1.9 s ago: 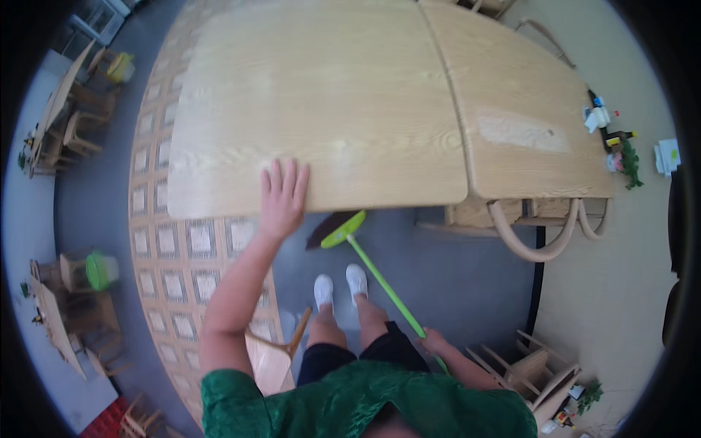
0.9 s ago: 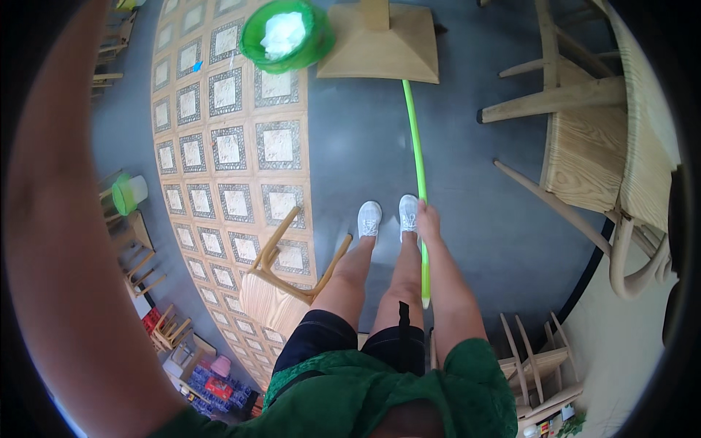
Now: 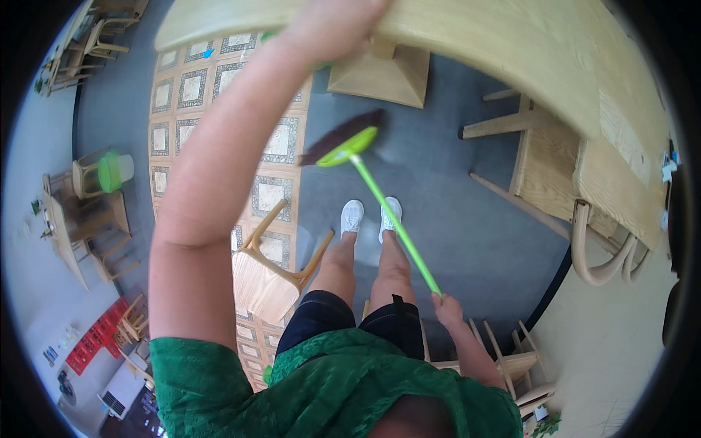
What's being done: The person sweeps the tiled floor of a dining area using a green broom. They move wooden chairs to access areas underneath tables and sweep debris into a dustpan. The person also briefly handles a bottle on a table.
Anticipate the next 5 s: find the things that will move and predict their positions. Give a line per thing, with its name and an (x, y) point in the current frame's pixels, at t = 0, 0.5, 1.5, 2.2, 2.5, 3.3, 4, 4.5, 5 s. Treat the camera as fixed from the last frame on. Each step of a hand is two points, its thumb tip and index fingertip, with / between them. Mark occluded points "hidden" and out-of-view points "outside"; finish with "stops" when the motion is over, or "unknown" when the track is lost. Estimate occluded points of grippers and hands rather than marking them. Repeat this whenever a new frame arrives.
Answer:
green broom: (383, 204) (316, 152) (363, 203) (265, 149) (251, 159) (277, 247) (215, 183) (247, 212) (189, 170)
square wooden stool: (266, 283) (266, 283) (260, 284) (256, 232) (325, 153) (354, 127) stops
left hand: (359, 15)/outside (370, 80)/(379, 42) (275, 292)/(278, 305) (278, 264)/(276, 254) (328, 195)/(324, 185) (373, 336)/(374, 333) (316, 355)/(316, 351) (292, 343)/(293, 341) (282, 353)/(285, 351)
right hand: (431, 291)/(436, 296) (377, 239)/(382, 246) (432, 259)/(449, 262) (359, 226)/(372, 245) (357, 242)/(370, 257) (329, 254)/(335, 257) (235, 197)/(237, 206) (276, 238)/(279, 252) (220, 200)/(227, 213)

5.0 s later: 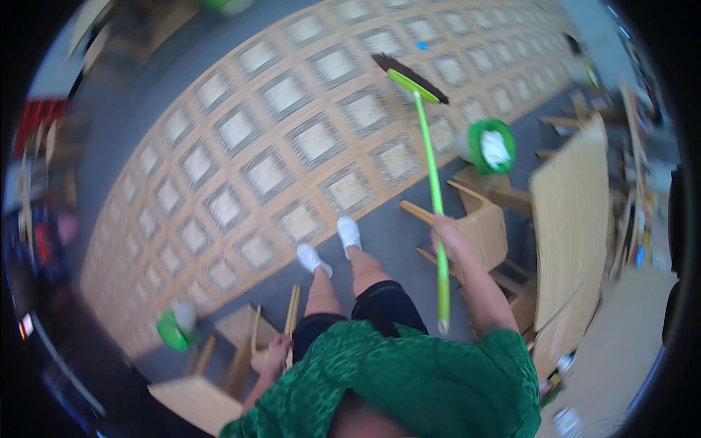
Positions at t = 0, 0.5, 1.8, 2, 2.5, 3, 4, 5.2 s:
green broom: (430, 159) (228, 247) (189, 201) (199, 186) (372, 41) (195, 58) outside (314, 51)
left hand: (291, 340)/(292, 339) (306, 350)/(305, 346) (271, 334)/(271, 330) (265, 338)/(266, 335) (209, 274)/(211, 271) (162, 217)/(165, 216) (150, 103)/(155, 102) (149, 36)/(152, 37)
right hand: (437, 213)/(436, 228) (270, 250)/(271, 246) (226, 193)/(218, 191) (231, 177)/(224, 177) (415, 39)/(408, 41) (235, 54)/(232, 53) outside (252, 99)/(273, 96)

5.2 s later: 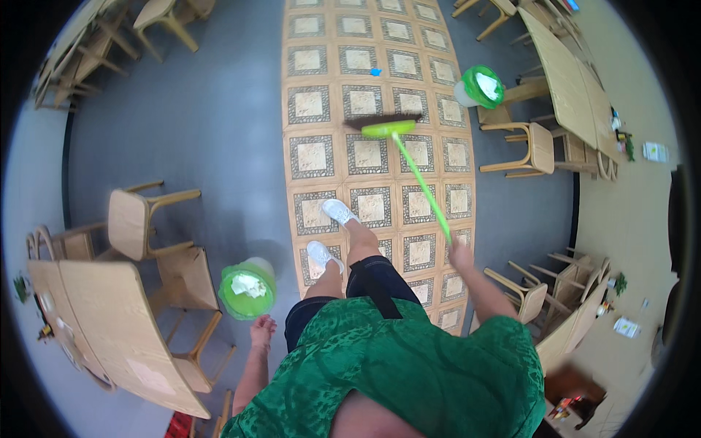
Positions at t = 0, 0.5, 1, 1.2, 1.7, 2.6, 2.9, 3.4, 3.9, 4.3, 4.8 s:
green broom: (421, 181) (408, 122) (424, 183) (421, 121) (402, 156) (317, 162) (311, 68) (382, 227) (413, 103) (467, 149) (441, 58)
left hand: (271, 320)/(271, 317) (290, 312)/(290, 309) (318, 282)/(316, 280) (311, 283)/(308, 281) (301, 265)/(299, 264) (256, 275)/(258, 273) (243, 288)/(244, 287) (238, 252)/(241, 251) (241, 198)/(241, 196) (327, 198)/(325, 196) (343, 154)/(338, 155)
right hand: (450, 245)/(452, 230) (428, 169)/(429, 158) (447, 245)/(448, 234) (436, 174)/(439, 162) (439, 235)/(439, 215) (356, 217)/(354, 200) (318, 95)/(323, 82) (393, 307)/(402, 282) (416, 153)/(422, 137) (485, 204)/(484, 186) (454, 104)/(453, 89)

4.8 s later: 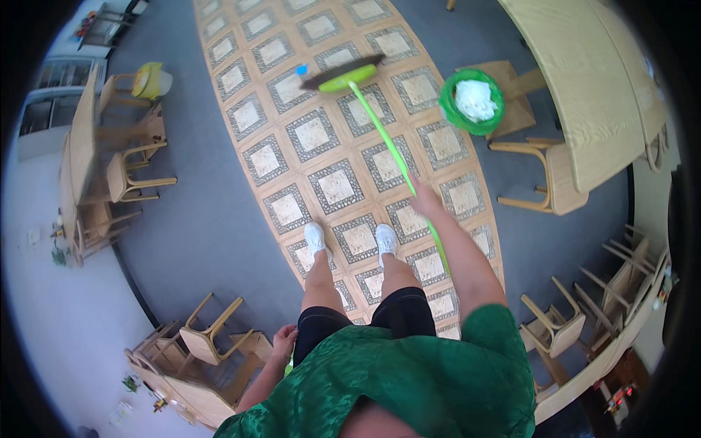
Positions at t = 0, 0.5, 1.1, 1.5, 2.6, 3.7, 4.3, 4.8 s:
green broom: (381, 129) (325, 133) (337, 173) (292, 62) (278, 125) (178, 192) (239, 55) (374, 175)
left hand: (295, 330)/(296, 326) (264, 295)/(266, 291) (254, 284)/(257, 281) (243, 289)/(246, 286) (253, 292)/(257, 290) (261, 301)/(264, 299) (262, 294)/(267, 292) (250, 282)/(253, 282)
right hand: (415, 198)/(410, 172) (362, 192)/(357, 168) (362, 244)/(366, 214) (316, 106)/(316, 84) (309, 200)/(311, 207) (207, 184)/(209, 180) (268, 40)/(275, 33) (402, 282)/(408, 278)

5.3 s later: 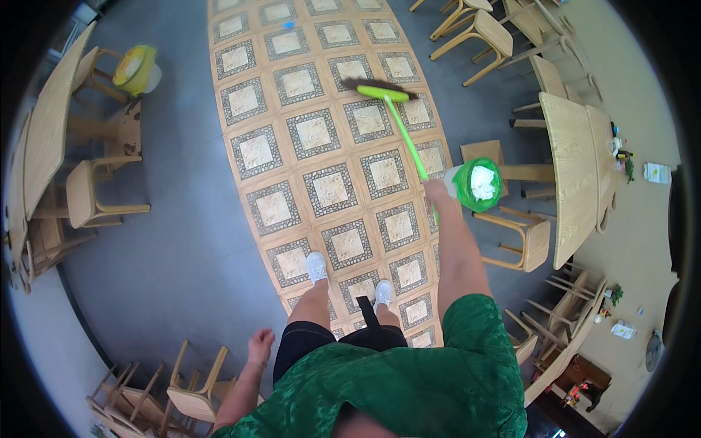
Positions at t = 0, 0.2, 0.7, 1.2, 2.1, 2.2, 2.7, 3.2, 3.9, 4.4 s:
green broom: (405, 137) (399, 166) (384, 145) (400, 173) (428, 124) (416, 94) (437, 119) (350, 167) (399, 246) (340, 132)
left hand: (272, 335)/(272, 331) (262, 299)/(262, 289) unknown
right hand: (420, 187)/(424, 194) (427, 242)/(431, 239) (411, 197)/(414, 186) (443, 241)/(443, 226) (457, 180)/(459, 169) (439, 136)/(441, 130) (453, 176)/(458, 169) (341, 213)/(348, 212) (388, 271)/(388, 268) (350, 176)/(346, 163)

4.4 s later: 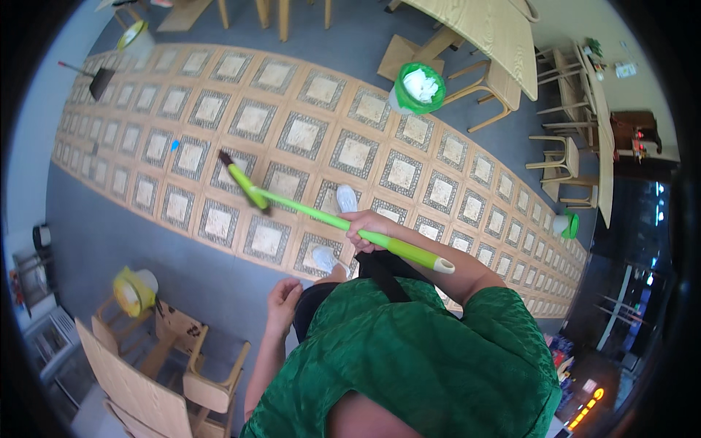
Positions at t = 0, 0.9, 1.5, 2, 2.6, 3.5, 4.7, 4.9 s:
green broom: (312, 212) (431, 110) (391, 75) (367, 2) (364, 11) (325, 55) (360, 54) (322, 77)
left hand: (299, 288)/(299, 283) (304, 140)/(304, 139) (251, 94)/(252, 96) (245, 56)/(246, 57) (228, 9)/(228, 11) outside outside/(495, 1) outside/(486, 1)
right hand: (350, 234)/(336, 220) (446, 157)/(448, 140) (394, 86)/(397, 87) (363, 19)/(371, 16) (354, 31)/(363, 30) (255, 54)/(248, 65) (309, 60)/(305, 68) (249, 78)/(242, 88)

